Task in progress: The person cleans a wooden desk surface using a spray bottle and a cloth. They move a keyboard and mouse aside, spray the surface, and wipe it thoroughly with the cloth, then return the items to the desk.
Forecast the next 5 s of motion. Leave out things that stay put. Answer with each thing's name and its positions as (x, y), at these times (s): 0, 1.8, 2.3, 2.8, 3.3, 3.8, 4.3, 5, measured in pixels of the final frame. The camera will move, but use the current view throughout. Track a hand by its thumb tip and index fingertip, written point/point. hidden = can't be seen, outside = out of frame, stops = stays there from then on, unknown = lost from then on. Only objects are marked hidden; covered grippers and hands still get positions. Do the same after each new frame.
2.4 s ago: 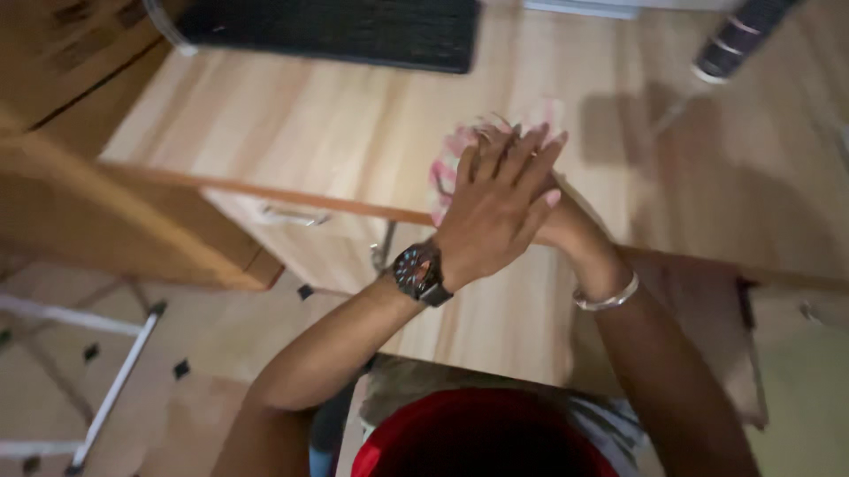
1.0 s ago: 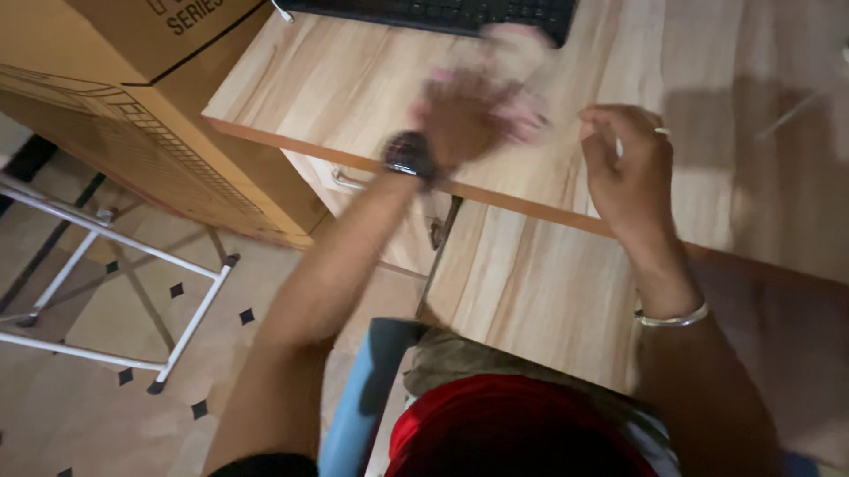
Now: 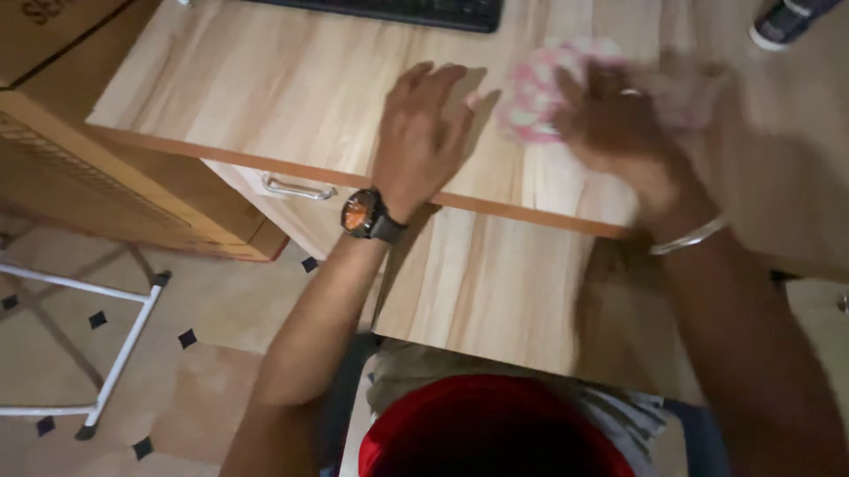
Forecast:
pink and white checked cloth: (573, 90) (527, 100) (490, 67) (554, 152) (552, 145) (455, 121) (266, 103) (440, 121)
left hand: (471, 101)/(462, 70) (507, 125)/(481, 93) (495, 103)/(469, 59) (502, 109)/(484, 75) (504, 119)/(478, 89) (525, 145)/(523, 98) (312, 86)/(302, 57) (506, 147)/(506, 85)
right hand: (551, 120)/(555, 82) (528, 110)/(545, 63) (448, 132)/(438, 80) (541, 202)/(533, 153) (516, 183)/(531, 133) (542, 138)/(543, 81) (527, 131)/(535, 107) (522, 124)/(529, 110)

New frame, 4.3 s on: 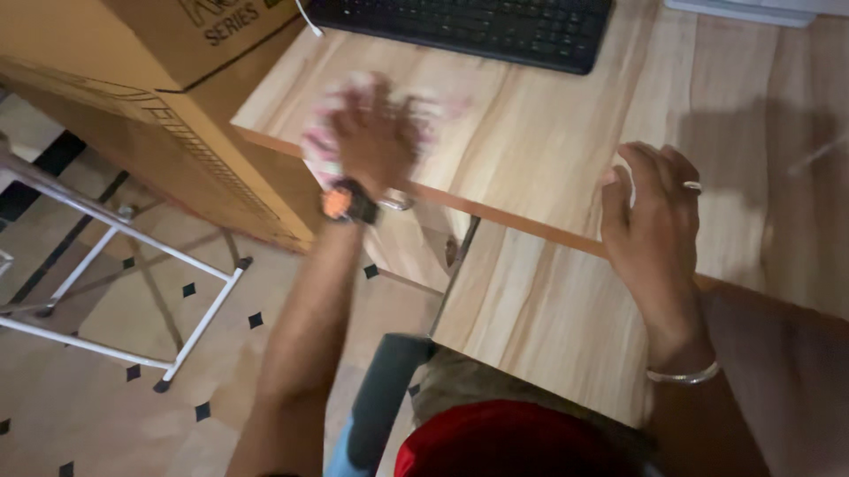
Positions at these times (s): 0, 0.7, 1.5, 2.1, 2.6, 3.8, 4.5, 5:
pink and white checked cloth: (369, 126) (524, 159) (374, 100) (498, 157) (531, 155) (602, 204) (631, 178) (748, 155)
left hand: (411, 115)/(406, 89) (587, 191)/(594, 132) (402, 108)/(367, 74) (522, 175)/(525, 130) (547, 182)/(558, 147) (552, 140)/(555, 101) (582, 155)/(573, 121) (577, 159)/(556, 129)
right hand: (614, 178)/(625, 157) (611, 172)/(619, 160) (608, 174)/(620, 157) (621, 181)/(624, 168) (624, 181)/(626, 167) (539, 213)/(547, 174) (557, 201)/(575, 162) (684, 164)/(716, 160)

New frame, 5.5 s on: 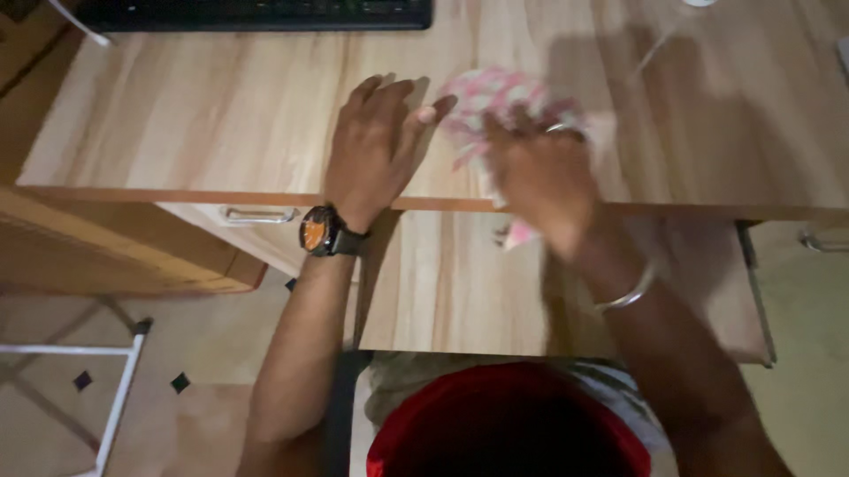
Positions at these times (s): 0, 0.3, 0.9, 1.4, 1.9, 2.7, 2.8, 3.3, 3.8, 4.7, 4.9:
pink and white checked cloth: (511, 122) (637, 76) (631, 100) (474, 123) (610, 94) (483, 220) (477, 220) (449, 221) (531, 220) (524, 246) (517, 233)
left hand: (430, 112)/(412, 86) (442, 108)/(416, 77) (444, 106)/(419, 81) (441, 109)/(428, 84) (441, 114)/(420, 86) (477, 287)/(452, 222) (477, 288)/(444, 223) (476, 324)/(457, 249) (481, 329)/(474, 254) (552, 276)/(526, 210) (544, 247)/(492, 189)
right hand: (490, 147)/(488, 105) (614, 107)/(633, 72) (600, 141)/(606, 109) (447, 172)/(443, 139) (585, 130)/(587, 84) (479, 246)/(474, 206) (468, 222)/(467, 199) (458, 234)/(433, 216) (564, 251)/(527, 213) (681, 289)/(674, 258) (689, 299)/(681, 268)

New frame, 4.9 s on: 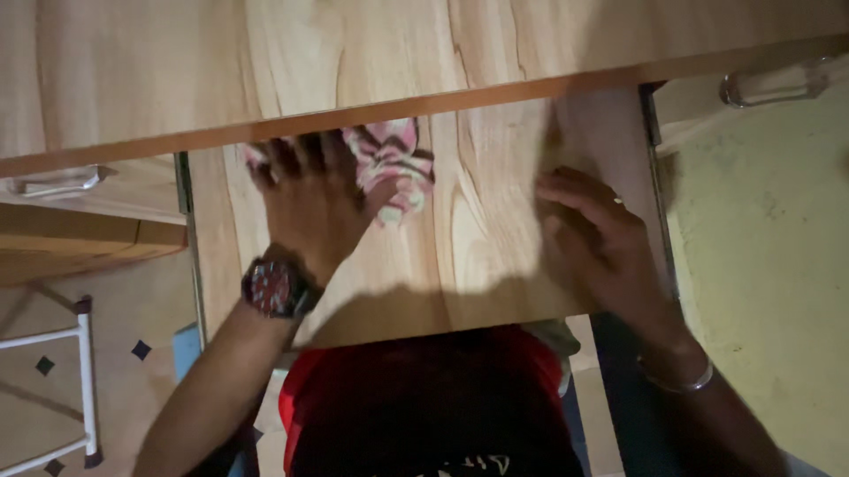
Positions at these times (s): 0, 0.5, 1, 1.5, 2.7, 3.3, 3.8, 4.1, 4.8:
pink and white checked cloth: (365, 166) (609, 138) (440, 230) (476, 158) (540, 157) (306, 168) (587, 166) (404, 208) (272, 265)
left hand: (399, 179)/(323, 112) (616, 200)/(626, 140) (451, 284)/(452, 255) (539, 191)/(522, 125) (543, 260)/(590, 233) (338, 168)/(295, 121) (559, 250)/(606, 205) (404, 281)/(420, 222) (300, 269)/(266, 265)
right hand: (553, 226)/(542, 190) (616, 210)/(604, 204) (608, 217)/(602, 211) (585, 229)/(586, 223) (586, 236)/(584, 228) (563, 240)/(566, 239) (590, 233)/(584, 227) (556, 240)/(556, 233) (525, 244)/(532, 247)

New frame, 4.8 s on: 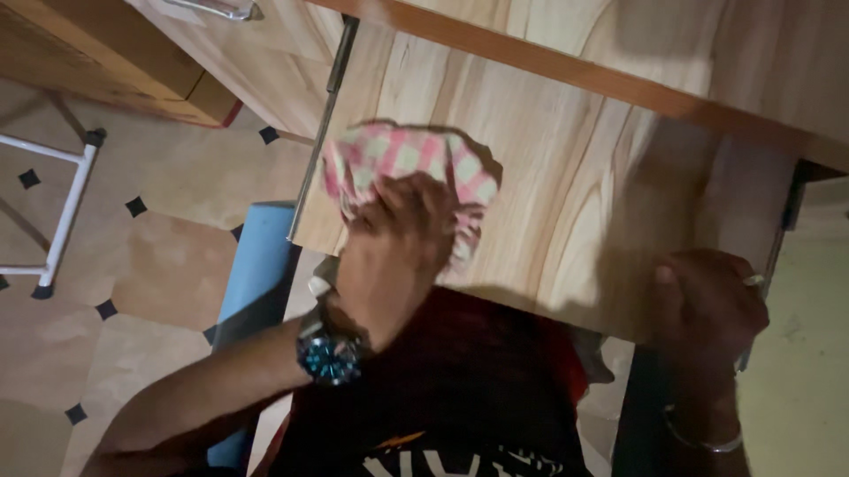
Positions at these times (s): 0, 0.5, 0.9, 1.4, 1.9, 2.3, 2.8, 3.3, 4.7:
pink and white checked cloth: (409, 183) (610, 144) (610, 221) (472, 215) (646, 210) (593, 152) (403, 101) (436, 235) (428, 120)
left hand: (434, 198)/(403, 180) (579, 175)/(606, 135) (550, 258)/(578, 250) (418, 190)/(436, 142) (416, 171)/(405, 133) (404, 187)/(400, 146) (418, 238)/(403, 196) (387, 196)/(374, 133) (418, 214)/(361, 150)
right hand: (662, 260)/(662, 266) (653, 265)/(659, 264) (655, 272)/(669, 244) (392, 299)/(391, 216) (413, 287)/(399, 244) (531, 158)/(531, 134) (383, 176)/(355, 101) (425, 323)/(376, 282) (374, 236)/(349, 210)

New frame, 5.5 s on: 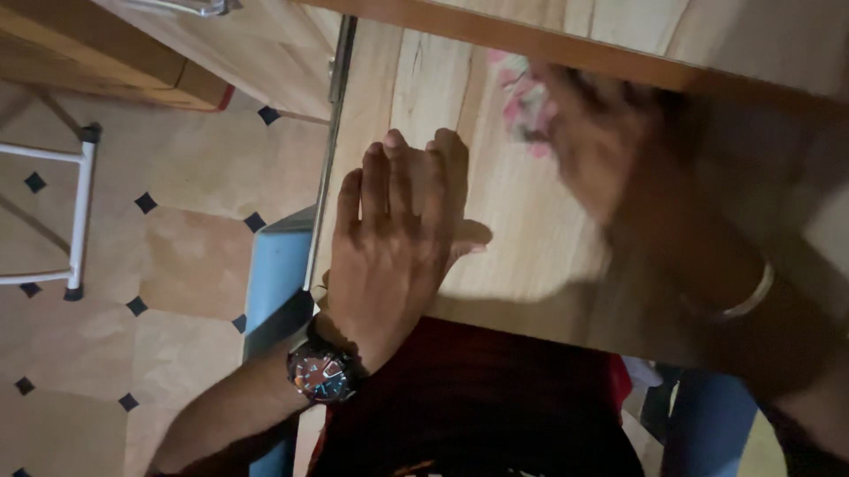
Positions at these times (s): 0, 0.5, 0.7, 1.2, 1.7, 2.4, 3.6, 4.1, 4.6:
pink and white checked cloth: (544, 103) (508, 189) (531, 174) (646, 161) (573, 116) (731, 161) (534, 191) (504, 172) (607, 210)
left hand: (483, 240)/(424, 146) (533, 273)/(501, 182) (553, 243)/(529, 157) (604, 201)/(669, 179) (560, 135)/(591, 105) (764, 151)/(761, 85) (535, 215)/(548, 151) (532, 195)/(524, 118) (607, 246)/(636, 197)
right hand: (519, 181)/(487, 143) (578, 254)/(571, 188) (653, 252)/(674, 177) (723, 219)/(719, 181) (723, 225)/(712, 201) (804, 215)/(816, 196) (714, 241)/(720, 231) (602, 273)/(637, 218) (617, 267)/(660, 212)

